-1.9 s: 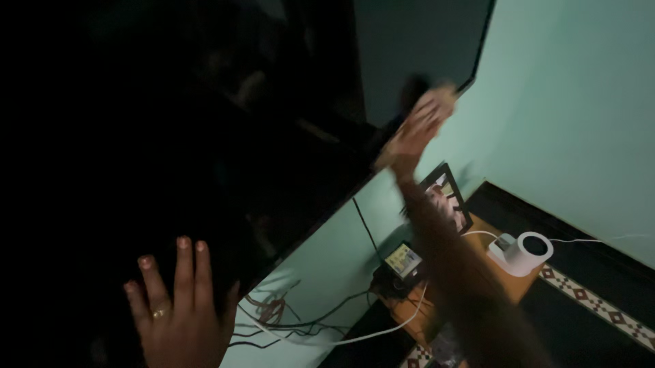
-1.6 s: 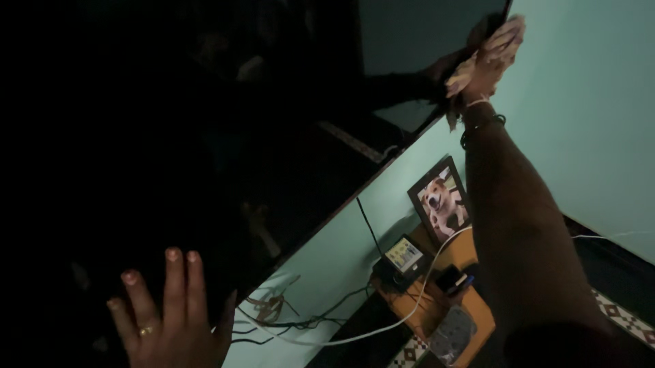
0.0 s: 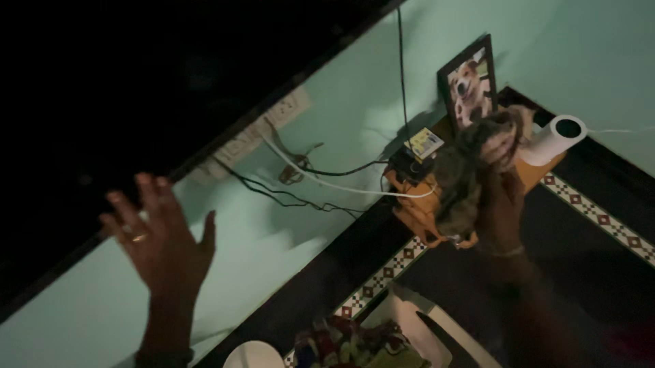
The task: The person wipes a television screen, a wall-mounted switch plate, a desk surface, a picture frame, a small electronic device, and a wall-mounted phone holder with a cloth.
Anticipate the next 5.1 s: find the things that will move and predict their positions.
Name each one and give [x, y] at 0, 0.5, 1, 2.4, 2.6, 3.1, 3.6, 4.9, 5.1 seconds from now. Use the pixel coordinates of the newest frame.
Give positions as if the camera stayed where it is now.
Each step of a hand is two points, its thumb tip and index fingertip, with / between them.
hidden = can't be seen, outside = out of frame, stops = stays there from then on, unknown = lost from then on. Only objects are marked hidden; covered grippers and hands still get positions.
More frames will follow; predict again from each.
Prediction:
crumpled patterned cloth: [479, 158] [493, 211] [440, 205] [216, 167] [220, 167] [225, 192] [239, 191] [272, 104] [270, 97]
right hand: [496, 162]/[477, 164] [497, 217]/[492, 212] [445, 205]/[445, 200] [243, 181]/[230, 173] [231, 179]/[224, 169] [232, 203]/[226, 197] [232, 212]/[215, 206] [265, 125]/[253, 112] [286, 108]/[280, 91]

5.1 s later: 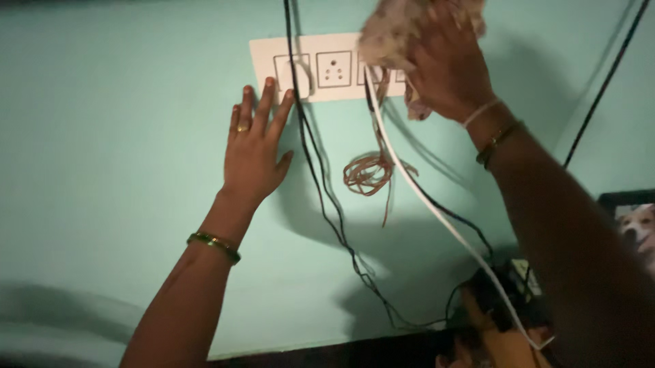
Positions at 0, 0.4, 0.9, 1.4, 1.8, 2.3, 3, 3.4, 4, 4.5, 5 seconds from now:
crumpled patterned cloth: [401, 36] [424, 30] [416, 45] [311, 37] [324, 117] [323, 144] [325, 261] [352, 270] [364, 307] [436, 351] [412, 189]
pair of thin black cables: [334, 215] [334, 215] [334, 215] [334, 215] [334, 215] [308, 185] [331, 200] [336, 251] [329, 287] [329, 295] [350, 211]
white cable: [450, 227] [450, 227] [450, 227] [450, 227] [450, 227] [450, 227] [450, 227] [450, 227] [450, 227] [450, 227] outside
left hand: [288, 154]/[290, 90] [294, 155]/[291, 88] [291, 160]/[289, 89] [289, 157]/[291, 86] [283, 158]/[284, 91] [303, 181]/[304, 151] [329, 217]/[331, 214] [353, 264]/[347, 269] [366, 305]/[366, 315] [361, 313]/[365, 327] [359, 235]/[359, 228]
right hand: [410, 65]/[418, 33] [412, 70]/[412, 62] [411, 69]/[410, 49] [318, 73]/[314, 36] [326, 149]/[326, 126] [309, 145]/[337, 114] [333, 241]/[341, 237] [342, 282]/[347, 274] [365, 330]/[371, 320] [427, 365]/[424, 358] [440, 166]/[446, 141]

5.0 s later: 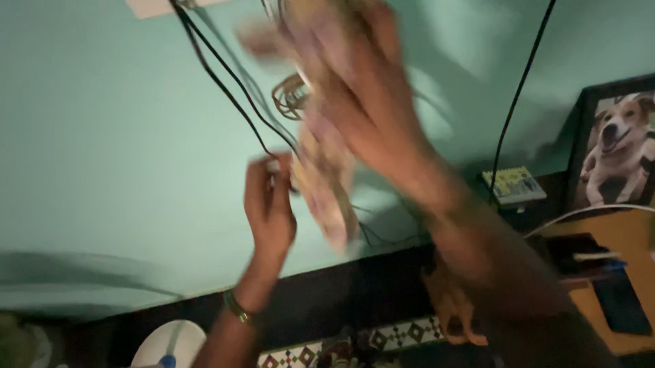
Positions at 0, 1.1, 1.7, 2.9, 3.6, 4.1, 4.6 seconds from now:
crumpled patterned cloth: [317, 112] [350, 151] [423, 216] [428, 235] [471, 199] outside hidden
pair of thin black cables: [274, 145] [261, 176] stops
white cable: [573, 215] [334, 102] [385, 135] [359, 161] [337, 209] stops
thick black cable: hidden [316, 96] [377, 137] [360, 150] [350, 160] stops
left hand: [284, 171]/[285, 163] [271, 47]/[299, 45] [330, 69]/[349, 80] [399, 160]/[405, 158] [423, 239]/[383, 223] [527, 125]/[507, 80] [505, 122]/[486, 99]
right hand: [346, 79]/[347, 46] [358, 176]/[368, 151] [435, 201]/[441, 180] [425, 213]/[434, 211] [478, 219]/[475, 195] [585, 5]/outside unknown

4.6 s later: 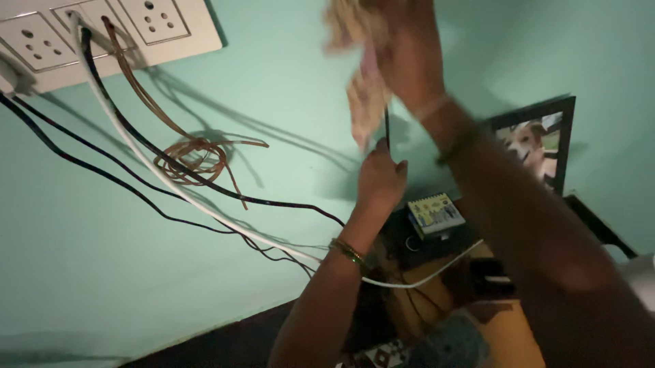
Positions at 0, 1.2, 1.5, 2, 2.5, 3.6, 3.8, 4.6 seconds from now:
crumpled patterned cloth: hidden [393, 213] [446, 225] [584, 246] [517, 274] [468, 184] [401, 212] [414, 221]
small yellow spiral calendar: [436, 215] [436, 215] [436, 215] [436, 215] [436, 215] [451, 213] [464, 250] [464, 312]
brown pen holder: [486, 281] [486, 281] [486, 281] [486, 281] [488, 284] [508, 279] stops
left hand: [403, 162]/[385, 142] [406, 249]/[402, 243] [464, 353]/[454, 338] [490, 357]/[474, 344] [505, 314]/[493, 305] [454, 229]/[424, 223] [471, 272]/[429, 265] [471, 333]/[429, 332]

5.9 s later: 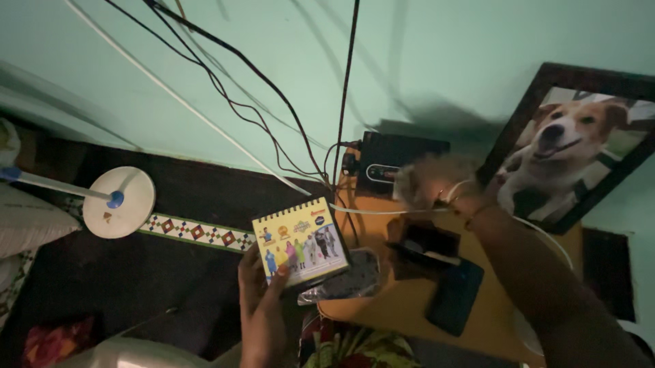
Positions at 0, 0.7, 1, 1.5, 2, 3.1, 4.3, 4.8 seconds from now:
crumpled patterned cloth: [418, 182] [424, 119] [442, 187] [400, 129] [424, 148] [635, 167] outside outside
small yellow spiral calendar: [301, 243] [400, 157] [402, 139] [385, 151] [401, 146] [391, 137] stops
framed dog photo: [565, 151] [565, 151] [565, 151] [565, 151] [565, 151] [563, 144] outside outside
left hand: [283, 263]/[258, 240] [384, 172]/[364, 149] [393, 145]/[374, 133] [388, 157]/[376, 139] [384, 156]/[374, 138] [509, 129]/[504, 126] outside [639, 331]/[620, 301]
right hand: [404, 180]/[402, 171] [425, 155]/[427, 134] [443, 183]/[445, 181] [397, 148]/[388, 127] [433, 158]/[422, 142] outside outside outside

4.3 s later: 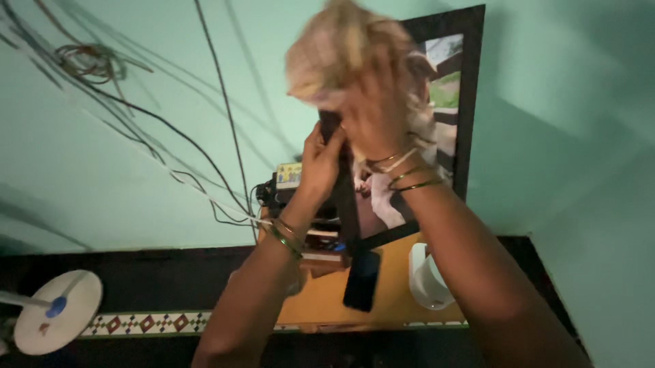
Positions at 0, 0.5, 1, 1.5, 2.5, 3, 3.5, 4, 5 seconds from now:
crumpled patterned cloth: [343, 59] [317, 98] [391, 211] [326, 204] [274, 230] [317, 166] [341, 204] [366, 198] [399, 217]
framed dog photo: [401, 133] [372, 177] [325, 199] [337, 240] [340, 240] [332, 232] [331, 231] [323, 231] [295, 203]
left hand: [343, 130]/[344, 121] [316, 173]/[322, 172] [273, 195]/[282, 187] [277, 226]/[287, 214] [272, 233]/[291, 226] [260, 223]/[289, 227] [256, 229]/[276, 224] [245, 227]/[272, 222] [232, 209]/[265, 215]
right hand: [341, 96]/[335, 64] [321, 143]/[322, 119] [373, 239]/[401, 209] [313, 244]/[324, 197] [275, 261]/[279, 224] [313, 208]/[328, 192] [323, 247]/[327, 217] [343, 235]/[360, 204] [377, 240]/[401, 223]

